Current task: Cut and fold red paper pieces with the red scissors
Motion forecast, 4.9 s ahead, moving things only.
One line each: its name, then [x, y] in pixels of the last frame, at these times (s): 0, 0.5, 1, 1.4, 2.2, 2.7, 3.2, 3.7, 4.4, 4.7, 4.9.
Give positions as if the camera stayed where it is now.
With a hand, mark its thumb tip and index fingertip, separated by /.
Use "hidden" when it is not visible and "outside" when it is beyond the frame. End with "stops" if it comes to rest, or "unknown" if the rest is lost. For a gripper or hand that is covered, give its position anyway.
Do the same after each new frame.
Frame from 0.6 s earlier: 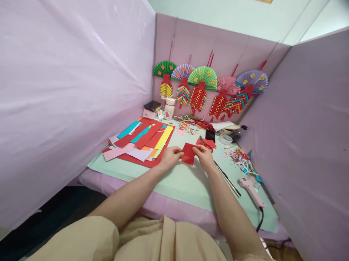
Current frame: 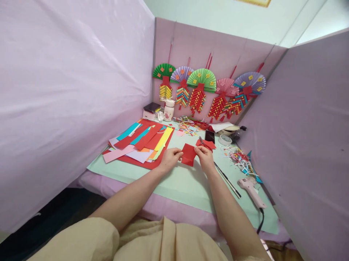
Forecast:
red-handled scissors: [203, 144] [203, 144] [203, 144] [203, 144] [203, 144] [203, 144] [202, 146] [203, 144] [186, 158] stops
folded red paper: [189, 154] [186, 156] [185, 154] [185, 152] [187, 145] [178, 152] [177, 152] [175, 150] [170, 142] stops
left hand: [183, 153]/[184, 155] [182, 151]/[179, 153] [180, 146]/[180, 151] [180, 147]/[176, 154] [183, 148]/[179, 155] [181, 146]/[184, 146] [177, 146]/[180, 146] [178, 147]/[178, 144] [170, 137]/[170, 136] stops
right hand: [195, 147]/[194, 151] [191, 150]/[190, 153] [190, 151]/[193, 157] [190, 151]/[194, 158] [192, 149]/[193, 155] [185, 155]/[187, 160] [200, 146]/[201, 146] [203, 149]/[205, 147] [182, 158]/[183, 159] stops

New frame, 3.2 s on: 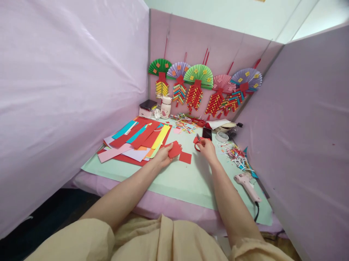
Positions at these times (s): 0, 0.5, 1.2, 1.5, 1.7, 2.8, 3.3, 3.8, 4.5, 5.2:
red-handled scissors: [199, 144] [200, 142] [183, 156] stops
folded red paper: [174, 150] [173, 148] [167, 140] [167, 140] [167, 140] [168, 141] [168, 142] [167, 142] [167, 142] [171, 144]
left hand: [174, 144]/[177, 143] [175, 145]/[175, 142] [167, 135]/[166, 133] [168, 136]/[167, 134] [168, 136]/[168, 134] [171, 137]/[170, 136] [170, 137]/[170, 136] [170, 137]/[169, 136] [171, 138]/[170, 136] [174, 141]/[174, 139]
right hand: [197, 143]/[198, 144] [200, 146]/[202, 144] [179, 156]/[181, 156] [178, 157]/[181, 158] stops

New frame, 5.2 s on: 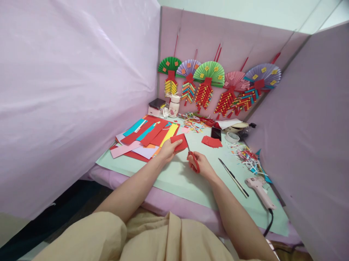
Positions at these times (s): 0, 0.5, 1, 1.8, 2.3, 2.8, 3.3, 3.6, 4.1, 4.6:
red-handled scissors: [193, 157] [193, 158] [204, 148] [204, 151] [205, 154] stops
slim metal knife: [234, 178] [234, 178] [234, 178] [234, 178] [231, 171] [230, 167] [224, 160] [214, 157] [208, 161] [207, 174]
folded red paper: [179, 143] [180, 143] [181, 144] [182, 142] [184, 145] [187, 152] [189, 153] [190, 154] [192, 158] [190, 163]
left hand: [183, 140]/[183, 138] [184, 140]/[183, 138] [184, 141]/[183, 139] [178, 138]/[183, 138] [188, 146]/[186, 143] [186, 154]/[188, 154] [187, 156]/[191, 153] [187, 157]/[192, 154] [191, 154]/[192, 157] [190, 160]/[190, 159]
right hand: [188, 154]/[189, 160] [188, 155]/[189, 160] [198, 149]/[203, 152] [206, 152]/[209, 147] [229, 174]/[234, 174] [231, 173]/[233, 171] [223, 164]/[223, 162] [213, 160]/[212, 160] [212, 165]/[209, 164] [210, 176]/[205, 173]

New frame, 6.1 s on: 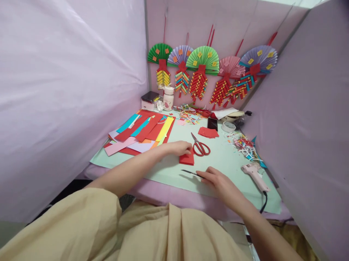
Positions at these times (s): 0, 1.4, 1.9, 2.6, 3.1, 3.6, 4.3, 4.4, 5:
slim metal knife: [195, 174] [207, 154] [204, 169] [205, 172] [199, 173] [188, 177] [220, 166] [220, 166] [216, 164]
folded red paper: [187, 157] [193, 149] [194, 161] [194, 163] [194, 164] [193, 163] [195, 163] [196, 161] [181, 139]
left hand: [190, 154]/[189, 154] [193, 145]/[192, 149] [190, 148]/[195, 147] [197, 164]/[195, 163] [198, 164]/[195, 163] [197, 164]/[195, 164] [194, 169]/[194, 160] [196, 165]/[195, 160] [185, 138]/[182, 128]
right hand: [203, 179]/[195, 174] [215, 158]/[209, 152] [212, 172]/[205, 168] [213, 177]/[207, 174] [207, 178]/[201, 175] [196, 182]/[189, 179] [225, 171]/[219, 166] [226, 171]/[219, 166] [222, 168]/[218, 165]

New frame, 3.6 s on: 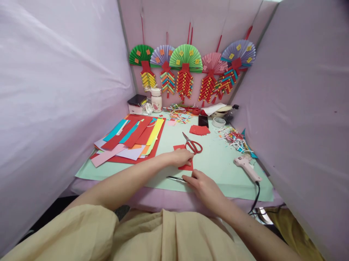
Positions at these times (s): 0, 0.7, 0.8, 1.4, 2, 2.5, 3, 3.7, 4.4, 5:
slim metal knife: [181, 179] [212, 164] [213, 164] [209, 161] [210, 159] [198, 167] [196, 169] [190, 173] [220, 149] [206, 149]
folded red paper: [186, 164] [187, 163] [188, 161] [172, 141] stops
folded red paper piece: [180, 159] [180, 159] [180, 159] [180, 159] [181, 153] [182, 162] [183, 165] [184, 166] [182, 163] [183, 162]
left hand: [190, 165]/[188, 164] [187, 170]/[186, 160] [188, 165]/[187, 160] [176, 139]/[172, 129] [177, 151]/[177, 155] [181, 155]/[181, 159] [187, 162]/[185, 164] [187, 162]/[185, 164] [182, 157]/[179, 153] [181, 164]/[179, 157]
right hand: [189, 183]/[183, 181] [217, 168]/[211, 163] [218, 168]/[212, 163] [215, 165]/[211, 162] [214, 163]/[210, 159] [205, 169]/[200, 164] [203, 171]/[198, 168] [195, 176]/[192, 174] [224, 154]/[220, 148] [205, 148]/[206, 142]

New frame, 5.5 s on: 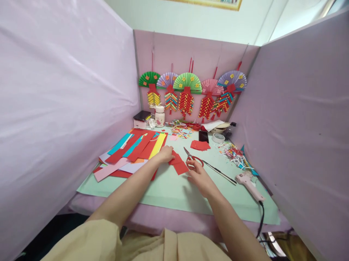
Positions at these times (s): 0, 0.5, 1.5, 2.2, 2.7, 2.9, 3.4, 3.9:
folded red paper: [174, 157] [175, 161] [179, 158] [177, 159] [178, 160] [178, 160] [176, 172] [183, 167]
left hand: [174, 158]/[172, 152] [173, 161]/[173, 152] [178, 162]/[178, 155] [179, 162]/[177, 153] [177, 163]/[179, 160] [178, 163]/[179, 159] [178, 176]/[183, 169] [183, 167]/[184, 163]
right hand: [188, 171]/[185, 164] [179, 159]/[182, 152] [182, 162]/[185, 148] [180, 167]/[182, 148] [179, 167]/[184, 149] [181, 165]/[184, 149] [183, 168]/[179, 165] [185, 162]/[182, 165]

